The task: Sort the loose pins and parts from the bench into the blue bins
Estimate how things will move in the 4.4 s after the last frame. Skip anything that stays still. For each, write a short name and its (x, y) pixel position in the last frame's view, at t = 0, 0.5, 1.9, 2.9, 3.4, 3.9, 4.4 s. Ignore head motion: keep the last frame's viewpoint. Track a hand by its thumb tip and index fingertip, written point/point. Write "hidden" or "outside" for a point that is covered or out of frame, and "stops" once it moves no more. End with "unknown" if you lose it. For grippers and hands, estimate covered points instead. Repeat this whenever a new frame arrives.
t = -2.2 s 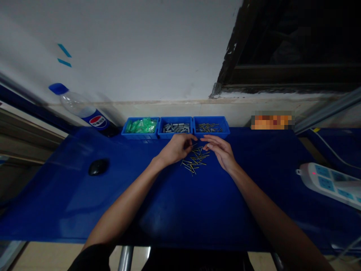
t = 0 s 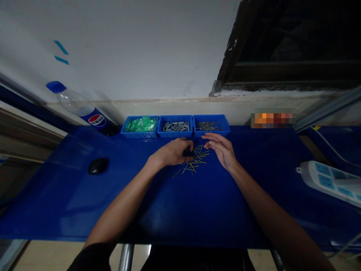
left hand: (189, 159)/(192, 152) (182, 158)/(193, 155) (190, 155)/(193, 150) (187, 154)/(190, 156) (191, 143)/(192, 146) (193, 141)/(194, 143) (195, 142)/(195, 144)
right hand: (210, 142)/(206, 134) (210, 142)/(206, 136) (210, 143)/(207, 131) (211, 142)/(207, 134) (204, 146)/(200, 139) (203, 147)/(200, 140) (202, 150)/(199, 148)

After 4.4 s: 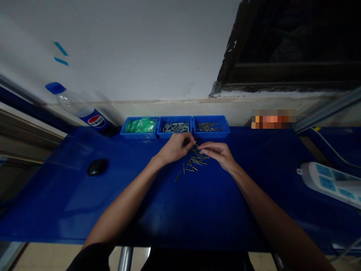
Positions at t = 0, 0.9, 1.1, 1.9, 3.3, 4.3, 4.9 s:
left hand: (195, 143)/(194, 146) (186, 173)/(187, 160) (181, 169)/(187, 160) (186, 152)/(193, 147) (191, 142)/(190, 142) (185, 172)/(188, 162) (185, 173)/(187, 163)
right hand: (202, 151)/(199, 149) (204, 147)/(204, 130) (204, 147)/(204, 132) (205, 146)/(203, 137) (205, 146)/(204, 134) (206, 146)/(203, 138) (207, 146)/(203, 139)

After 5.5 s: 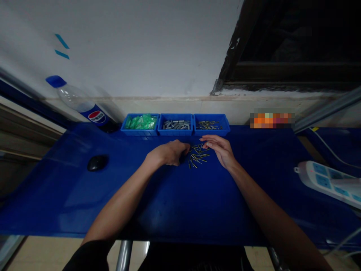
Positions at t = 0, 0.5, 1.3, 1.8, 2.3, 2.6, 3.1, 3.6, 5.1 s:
thin metal pin: (188, 157) (197, 143) (197, 144) hidden hidden hidden hidden hidden hidden
left hand: (175, 162)/(186, 157) (196, 143)/(195, 143) (193, 147)/(194, 147) (188, 150)/(189, 148) (185, 152)/(188, 152) (181, 151)/(184, 153) (193, 146)/(194, 144) (192, 148)/(192, 148) (193, 145)/(192, 146)
right hand: (207, 144)/(203, 137) (203, 148)/(200, 139) (204, 145)/(201, 141) (210, 141)/(207, 130) (210, 141)/(207, 132) (210, 141)/(207, 133) (202, 146)/(199, 142) (210, 141)/(210, 127) (202, 145)/(200, 143)

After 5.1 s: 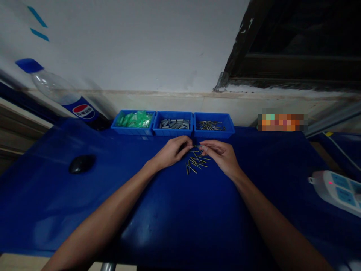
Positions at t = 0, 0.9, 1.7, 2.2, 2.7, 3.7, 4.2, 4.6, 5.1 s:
thin metal pin: hidden (195, 148) (196, 148) (194, 148) (195, 148) (200, 139) (200, 139) hidden hidden
thin metal pin: hidden hidden hidden hidden hidden hidden (192, 142) (195, 144) (201, 139)
left hand: (192, 147)/(191, 149) (192, 149)/(191, 150) (191, 149)/(191, 150) (191, 149)/(190, 150) (191, 149)/(191, 149) (190, 145)/(192, 140) (189, 143)/(189, 144) (193, 146)/(192, 144) (193, 145)/(196, 143)
right hand: (203, 148)/(200, 145) (217, 139)/(211, 133) unknown

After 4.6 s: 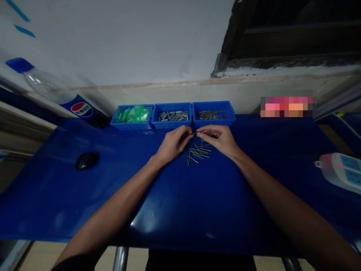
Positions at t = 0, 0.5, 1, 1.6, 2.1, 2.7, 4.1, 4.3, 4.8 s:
thin metal pin: (195, 134) (200, 128) hidden hidden hidden hidden hidden hidden hidden
left hand: (192, 136)/(191, 134) (193, 135)/(195, 132) (201, 144)/(206, 135) (195, 138)/(199, 135) (193, 136)/(195, 129) (194, 137)/(190, 132) (194, 141)/(199, 141) (194, 139)/(197, 136) (192, 135)/(189, 128)
right hand: (197, 135)/(196, 132) (205, 124)/(206, 122) (212, 120)/(209, 117) (215, 120)/(209, 120) (213, 121)/(208, 123) (196, 137)/(195, 135) (212, 125)/(207, 121) (212, 125)/(207, 121) (201, 132)/(198, 129)

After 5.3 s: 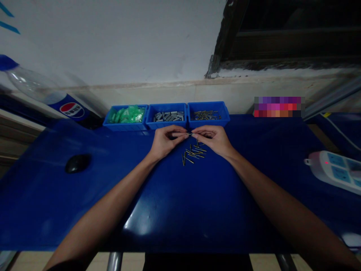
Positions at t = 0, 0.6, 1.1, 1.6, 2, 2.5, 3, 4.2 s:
left hand: (189, 137)/(186, 133) (193, 149)/(194, 146) (187, 144)/(189, 145) (190, 141)/(189, 142) (190, 141)/(188, 141) (189, 142)/(189, 140) (184, 148)/(185, 141) (168, 161)/(176, 156)
right hand: (192, 136)/(191, 131) (202, 125)/(203, 113) (203, 126)/(201, 117) (204, 127)/(202, 118) (204, 127)/(202, 119) (205, 127)/(202, 119) (206, 127)/(202, 120) (205, 128)/(200, 124)

